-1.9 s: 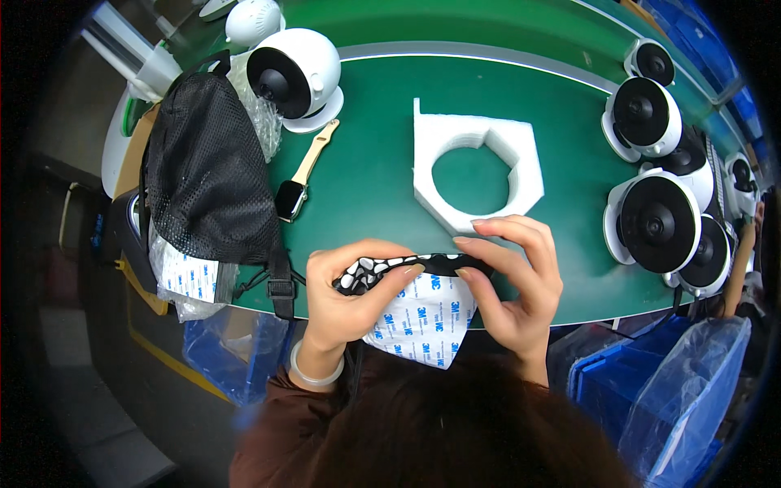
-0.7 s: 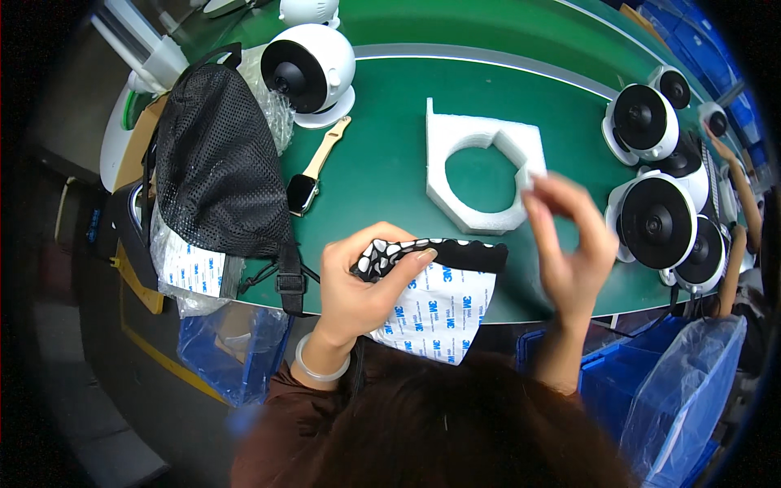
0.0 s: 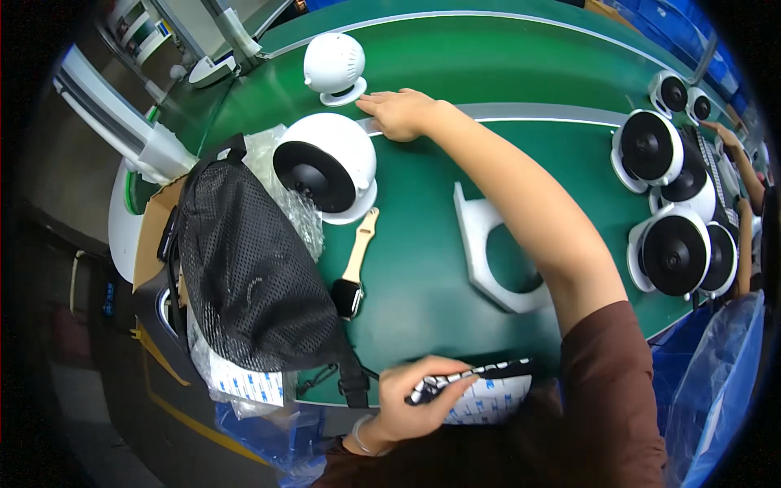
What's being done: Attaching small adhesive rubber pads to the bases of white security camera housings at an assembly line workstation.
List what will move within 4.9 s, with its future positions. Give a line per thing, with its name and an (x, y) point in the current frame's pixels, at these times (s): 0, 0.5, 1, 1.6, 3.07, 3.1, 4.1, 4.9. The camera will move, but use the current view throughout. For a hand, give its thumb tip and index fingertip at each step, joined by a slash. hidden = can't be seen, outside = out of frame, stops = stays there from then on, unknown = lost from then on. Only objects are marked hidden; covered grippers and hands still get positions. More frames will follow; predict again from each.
black pad sheet with 3M backing: (478, 390) (471, 387) (476, 390) (475, 381) (510, 393) (509, 393) (522, 373) (523, 380)
white round camera housing: (334, 67) (348, 58) (365, 46) (568, 255) (551, 263) stops
left hand: (469, 377)/(464, 368) (473, 388)/(474, 370) (475, 392)/(476, 373) (460, 367)/(452, 360) (493, 372)/(501, 361) (492, 371)/(500, 361) (519, 350)/(524, 339) (519, 354)/(531, 337)
right hand: (376, 124)/(360, 103) (364, 105)/(360, 86) (380, 81)/(381, 67) (546, 188)/(560, 179) (549, 362)/(563, 357) (548, 362)/(562, 357) (554, 308)/(557, 299) (550, 310)/(552, 306)

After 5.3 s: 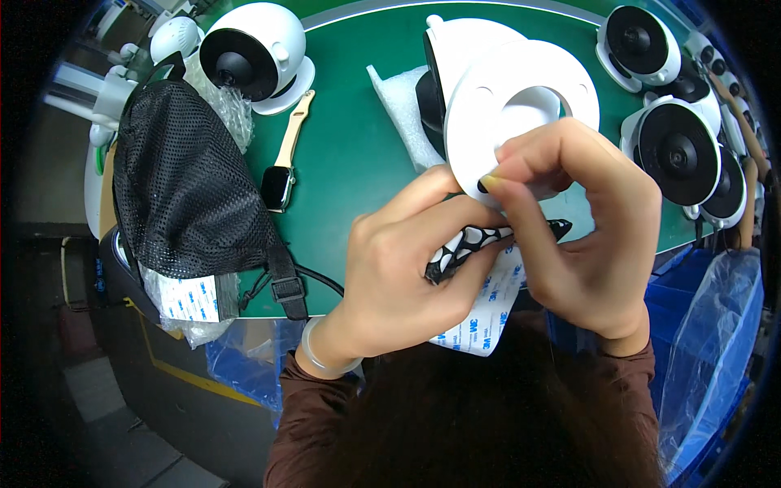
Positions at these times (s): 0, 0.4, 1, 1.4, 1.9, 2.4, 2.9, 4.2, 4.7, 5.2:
black pad sheet with 3M backing: (491, 283) (466, 309) (491, 301) (469, 266) (483, 269) (480, 271) (477, 271) (480, 271) (480, 269) (471, 277)
white round camera housing: (509, 110) (510, 115) (510, 115) (510, 115) (512, 120) (508, 121) (502, 121) (493, 120) (508, 112) (508, 117)
small black rubber pad: (484, 185) (468, 197) stops
small black rubber pad: hidden hidden hidden (547, 320) (563, 169) (556, 165) stops
left hand: (477, 243)/(492, 217) (442, 283)/(448, 266) (460, 278)/(465, 265) (443, 234)/(445, 219) (460, 237)/(466, 217) (459, 237)/(464, 216) (455, 236)/(460, 216) (458, 234)/(461, 217) (462, 233)/(471, 214) (445, 246)/(447, 229)
right hand: (513, 177)/(518, 170) (557, 250)/(563, 215) (556, 261)/(568, 252) (581, 278)/(588, 274) (580, 169)/(581, 159) (570, 168)/(576, 159) (568, 159)/(578, 119) (599, 112)/(598, 105) (583, 104)/(584, 103) (611, 91)/(608, 38)

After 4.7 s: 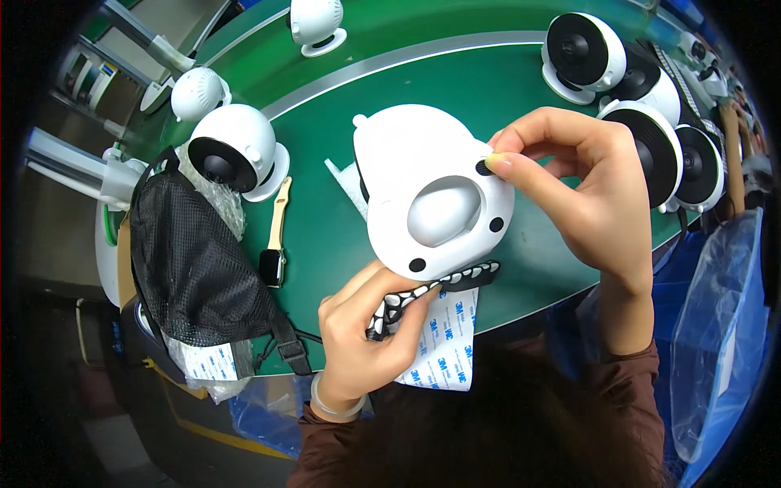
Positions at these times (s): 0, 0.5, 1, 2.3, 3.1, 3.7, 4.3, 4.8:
black pad sheet with 3M backing: (439, 321) (432, 329) (451, 347) (435, 363) (450, 353) (456, 355) (414, 334) (440, 304)
small black rubber pad: hidden hidden hidden hidden hidden (457, 321) (432, 363) (404, 202)
left hand: (422, 292)/(423, 278) (407, 305)/(404, 293) (434, 334)/(421, 323) (440, 368)/(445, 324) (440, 344)/(440, 327) (427, 330)/(435, 317) (392, 320)/(387, 306) (411, 287)/(403, 271)
right hand: (498, 161)/(503, 157) (523, 140)/(517, 81) (496, 308)/(505, 292) (515, 337)/(498, 315) (493, 340)/(492, 317) (484, 320)/(484, 310) (469, 362)/(459, 347) (429, 189)/(433, 177)

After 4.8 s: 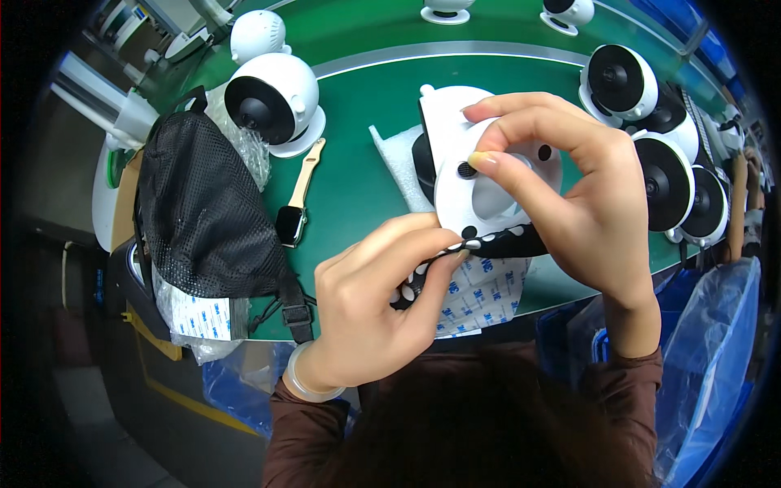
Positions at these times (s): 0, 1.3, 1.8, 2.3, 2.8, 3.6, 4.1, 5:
black pad sheet with 3M backing: (476, 278) (473, 276) (420, 296) (415, 305) (419, 314) (420, 312) (420, 310) (455, 298)
white round camera housing: (486, 161) (470, 167) (532, 54) outside outside outside stops
white round camera housing: (259, 37) (259, 37) (259, 37) (259, 37) (259, 37) outside outside (513, 183)
white foam ring holder: (402, 165) (402, 165) (497, 141) (384, 165) stops
left hand: (448, 258)/(447, 239) (450, 252)/(448, 234) (369, 289)/(374, 273) (375, 292)/(377, 276) (373, 307)/(378, 289) (384, 304)/(387, 285) (387, 289)/(388, 276) (425, 273)/(423, 259)
right hand: (493, 162)/(497, 153) (487, 161)/(500, 151) (512, 2)/(523, 19) (458, 11)/(456, 4) (535, 43)/(504, 36) (416, 33)/(423, 9) (461, 33)/(476, 34) (451, 161)/(449, 117)

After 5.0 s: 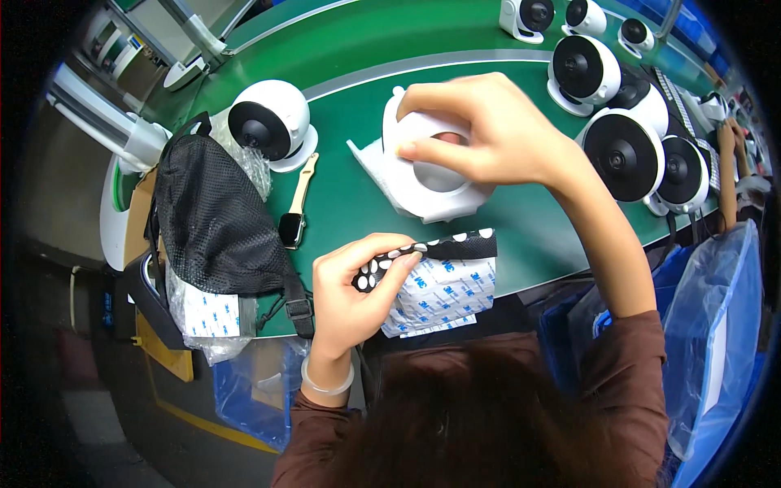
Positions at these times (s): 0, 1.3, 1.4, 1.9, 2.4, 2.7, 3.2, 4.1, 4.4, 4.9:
black pad sheet with 3M backing: (437, 281) (442, 282) (440, 269) (437, 266) (441, 266) (438, 276) (428, 292) (419, 274) (427, 284) (430, 274)
small black rubber pad: hidden (444, 215) (428, 198) (414, 201) stops
small black rubber pad: hidden hidden hidden hidden hidden hidden hidden hidden (443, 247) (502, 192)
left hand: (408, 260)/(405, 248) (420, 256)/(420, 239) (429, 245)/(429, 228) (432, 241)/(429, 223) (432, 239)/(429, 221) (422, 250)/(420, 235) (409, 279)/(410, 250) (404, 254)/(398, 243) (410, 266)/(405, 252) (410, 251)/(408, 234)
right hand: (414, 157)/(412, 121) (473, 219)/(466, 203) (451, 197)/(447, 181) (435, 194)/(436, 182) (435, 191)/(438, 182) (444, 179)/(444, 174) (482, 270)/(476, 240) (478, 276)/(470, 263) (469, 256)/(464, 232) (517, 193)/(516, 184)

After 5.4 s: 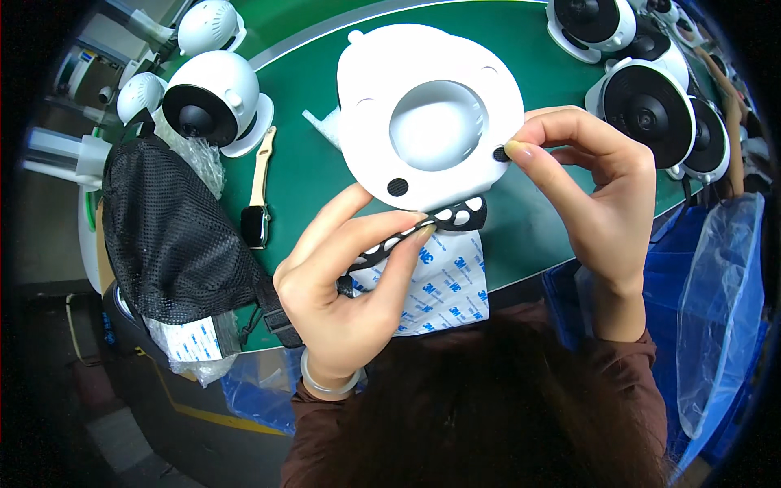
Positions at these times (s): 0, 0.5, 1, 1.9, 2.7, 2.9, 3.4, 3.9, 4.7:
black pad sheet with 3M backing: (434, 266) (433, 265) (446, 296) (470, 303) (448, 247) (450, 247) (447, 245) (422, 273) (440, 300)
small black rubber pad: hidden hidden hidden (499, 278) (511, 66) (493, 71) (480, 75) (489, 70) (489, 70)
left hand: (412, 236)/(405, 213) (409, 238)/(402, 215) (421, 305)/(403, 272) (424, 299)/(455, 254) (395, 217)/(393, 191) (400, 218)/(394, 186) (399, 216)/(392, 183) (353, 275)/(347, 256) (423, 285)/(423, 264)
right hand: (518, 151)/(517, 141) (513, 146)/(526, 137) (516, 262)/(523, 239) (518, 275)/(535, 256) (530, 67)/(525, 63) (515, 68)/(513, 65) (504, 70)/(505, 67) (568, 136)/(562, 84) (489, 264)/(490, 249)

